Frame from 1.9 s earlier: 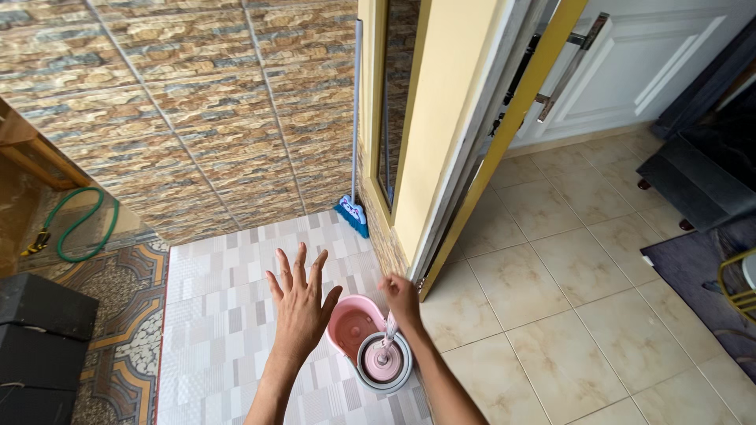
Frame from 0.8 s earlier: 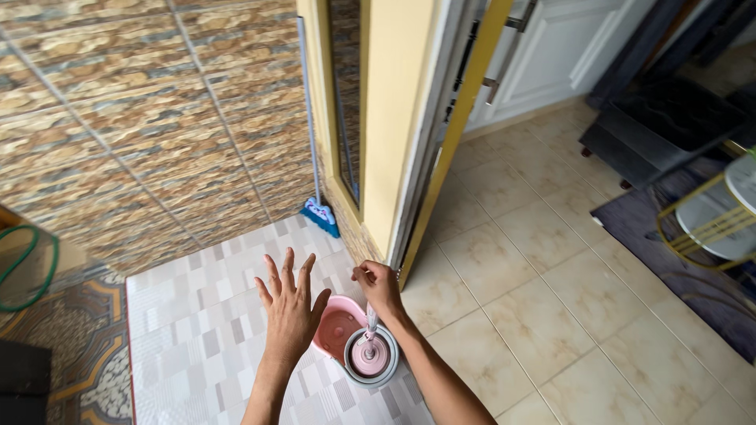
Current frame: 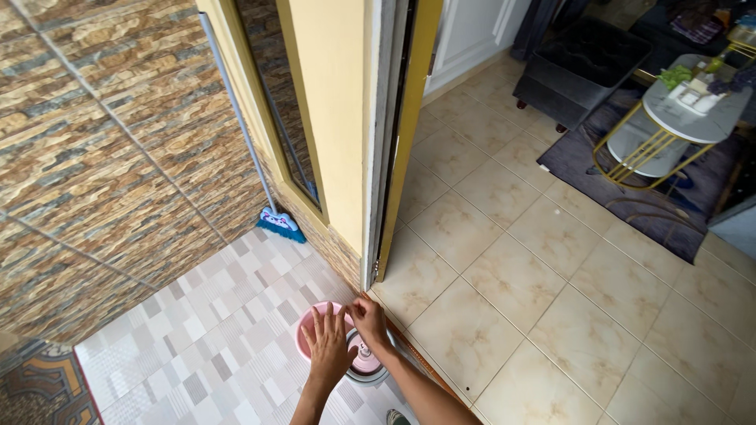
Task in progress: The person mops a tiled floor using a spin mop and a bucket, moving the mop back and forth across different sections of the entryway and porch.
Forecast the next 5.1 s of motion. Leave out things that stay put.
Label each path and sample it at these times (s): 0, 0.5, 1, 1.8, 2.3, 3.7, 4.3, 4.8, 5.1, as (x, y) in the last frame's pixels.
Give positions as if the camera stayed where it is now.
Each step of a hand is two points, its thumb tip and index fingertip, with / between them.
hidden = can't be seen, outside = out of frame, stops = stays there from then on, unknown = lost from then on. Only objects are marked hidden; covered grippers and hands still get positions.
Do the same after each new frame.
pink spin mop: (364, 347) (356, 337) (367, 340) (409, 313) (455, 276) (496, 245) (563, 269) (469, 194) (471, 187)
left hand: (357, 349)/(341, 306) (358, 305)/(356, 296) (379, 328)/(377, 320) (460, 275)/(447, 269) (465, 294)/(464, 286) (504, 280)/(503, 271) (543, 284)/(545, 277) (473, 224)/(473, 217) (474, 218)/(475, 212)
right hand: (348, 305)/(353, 312) (345, 277)/(339, 272) (358, 323)/(368, 306) (394, 282)/(417, 255) (437, 283)/(435, 279) (471, 267)/(470, 273) (531, 277)/(534, 276) (455, 214)/(453, 213) (457, 209)/(455, 211)

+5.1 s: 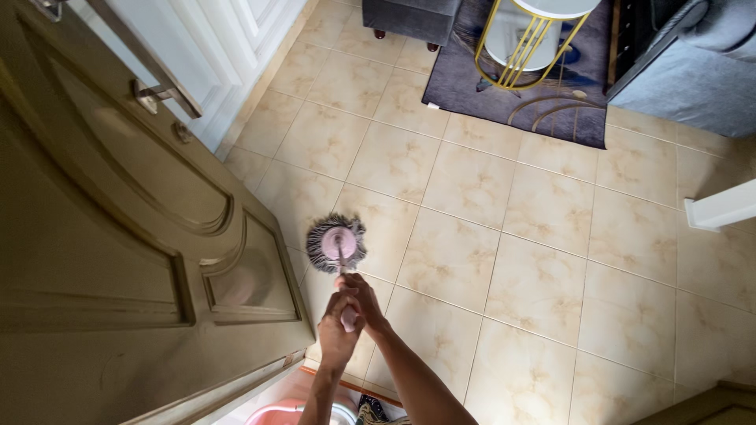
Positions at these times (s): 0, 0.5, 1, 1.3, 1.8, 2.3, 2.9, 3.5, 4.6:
pink spin mop: (341, 259) (450, 240) (350, 217) (351, 228) (477, 270) (396, 297) (410, 340) (446, 386) outside
left hand: (359, 316)/(357, 308) (444, 298)/(442, 289) (353, 268)/(351, 260) (372, 279)/(369, 272) (481, 334)/(477, 326) (410, 352)/(408, 342) (435, 392)/(431, 381) outside outside
right hand: (341, 288)/(340, 289) (440, 268)/(438, 265) (344, 245)/(340, 244) (354, 255)/(352, 255) (463, 301)/(461, 294) (384, 312)/(378, 311) (403, 359)/(403, 349) (431, 398)/(429, 394) outside

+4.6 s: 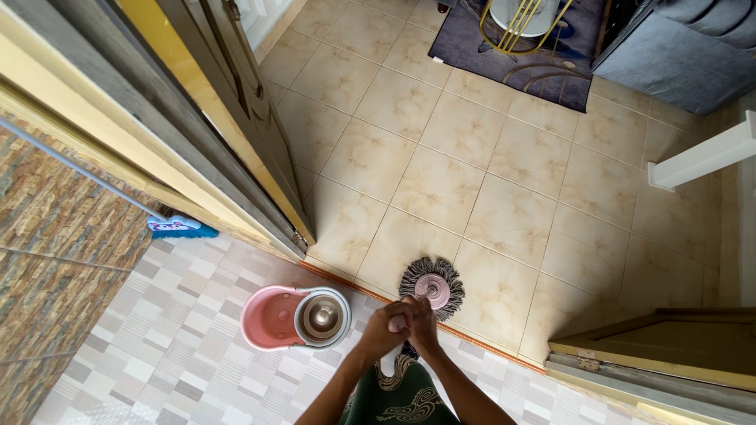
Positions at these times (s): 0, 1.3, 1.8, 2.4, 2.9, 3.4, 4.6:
pink spin mop: (425, 296) (515, 346) (462, 324) (565, 361) (499, 293) (534, 252) (530, 183)
left hand: (406, 330)/(408, 321) (526, 398)/(525, 389) (479, 364)/(477, 357) (551, 397)/(550, 390) (503, 336)/(504, 325) (540, 289)/(542, 279) (537, 219)/(539, 207)
right hand: (402, 310)/(403, 306) (493, 365)/(500, 348) (449, 327)/(446, 325) (523, 364)/(526, 356) (467, 310)/(468, 307) (512, 268)/(506, 265) (507, 210)/(505, 210)

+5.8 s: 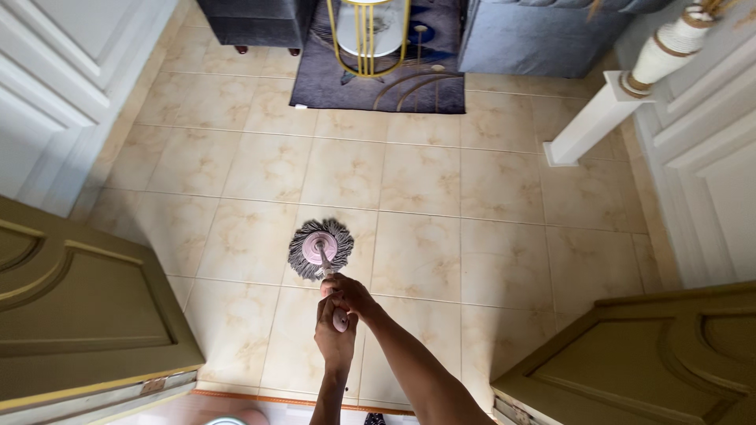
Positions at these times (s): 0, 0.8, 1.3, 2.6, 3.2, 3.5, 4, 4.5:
pink spin mop: (325, 261) (516, 295) (575, 321) (594, 291) (520, 322) (498, 308) (477, 269) (364, 283)
left hand: (353, 314)/(343, 294) (513, 358)/(512, 349) (570, 373)/(570, 365) (585, 342)/(588, 333) (532, 314)/(529, 313) (512, 308)/(508, 305) (477, 335)/(479, 326) (352, 321)/(351, 317)
right hand: (331, 296)/(328, 294) (490, 317)/(487, 317) (540, 333)/(538, 330) (554, 300)/(551, 298) (482, 300)/(485, 308) (466, 292)/(469, 294) (461, 304)/(458, 291) (345, 305)/(345, 306)

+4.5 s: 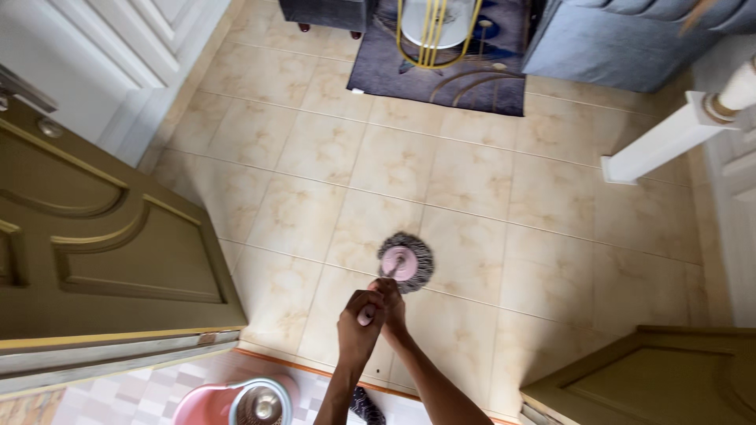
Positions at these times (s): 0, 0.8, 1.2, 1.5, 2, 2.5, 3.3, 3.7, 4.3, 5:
pink spin mop: (393, 273) (381, 247) (374, 234) (284, 232) (301, 281) (390, 331) (217, 363) (340, 411) (221, 400) outside
left hand: (379, 307)/(379, 303) (369, 300)/(370, 294) (340, 269)/(341, 265) (278, 284)/(275, 278) (287, 320)/(288, 314) (365, 366)/(367, 363) (206, 424)/(205, 418) outside outside outside
right hand: (371, 293)/(370, 293) (371, 277)/(371, 277) (347, 255)/(348, 255) (273, 272)/(274, 271) (287, 312)/(291, 311) (366, 345)/(374, 341) (217, 395)/(220, 388) (307, 422)/(315, 415) (206, 417)/(211, 408) outside

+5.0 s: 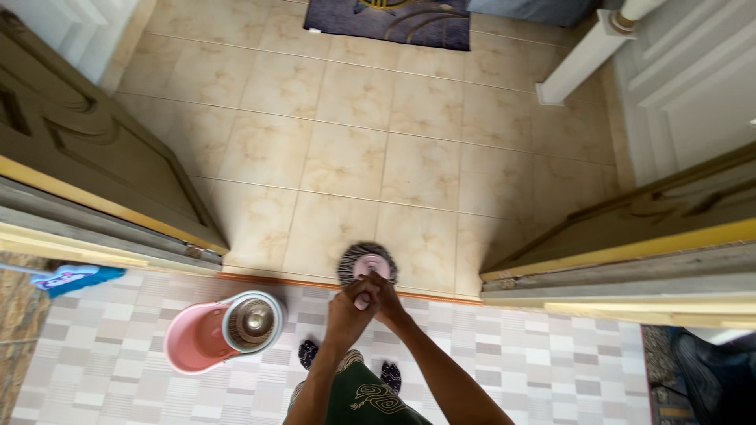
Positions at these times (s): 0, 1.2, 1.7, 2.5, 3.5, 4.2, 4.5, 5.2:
pink spin mop: (369, 273) (277, 273) (384, 287) (244, 270) (481, 302) (627, 418) (632, 377) (600, 359)
left hand: (374, 302)/(373, 294) (301, 306)/(298, 303) (368, 323)/(369, 320) (253, 306)/(250, 306) (464, 328)/(464, 324) outside (608, 404)/(619, 394) (571, 389)/(574, 395)
right hand: (356, 294)/(357, 281) (274, 301)/(276, 299) (364, 309)/(366, 304) (244, 304)/(242, 302) (447, 310)/(452, 296) (568, 391)/(575, 392) (575, 369)/(579, 363) (551, 359)/(553, 354)

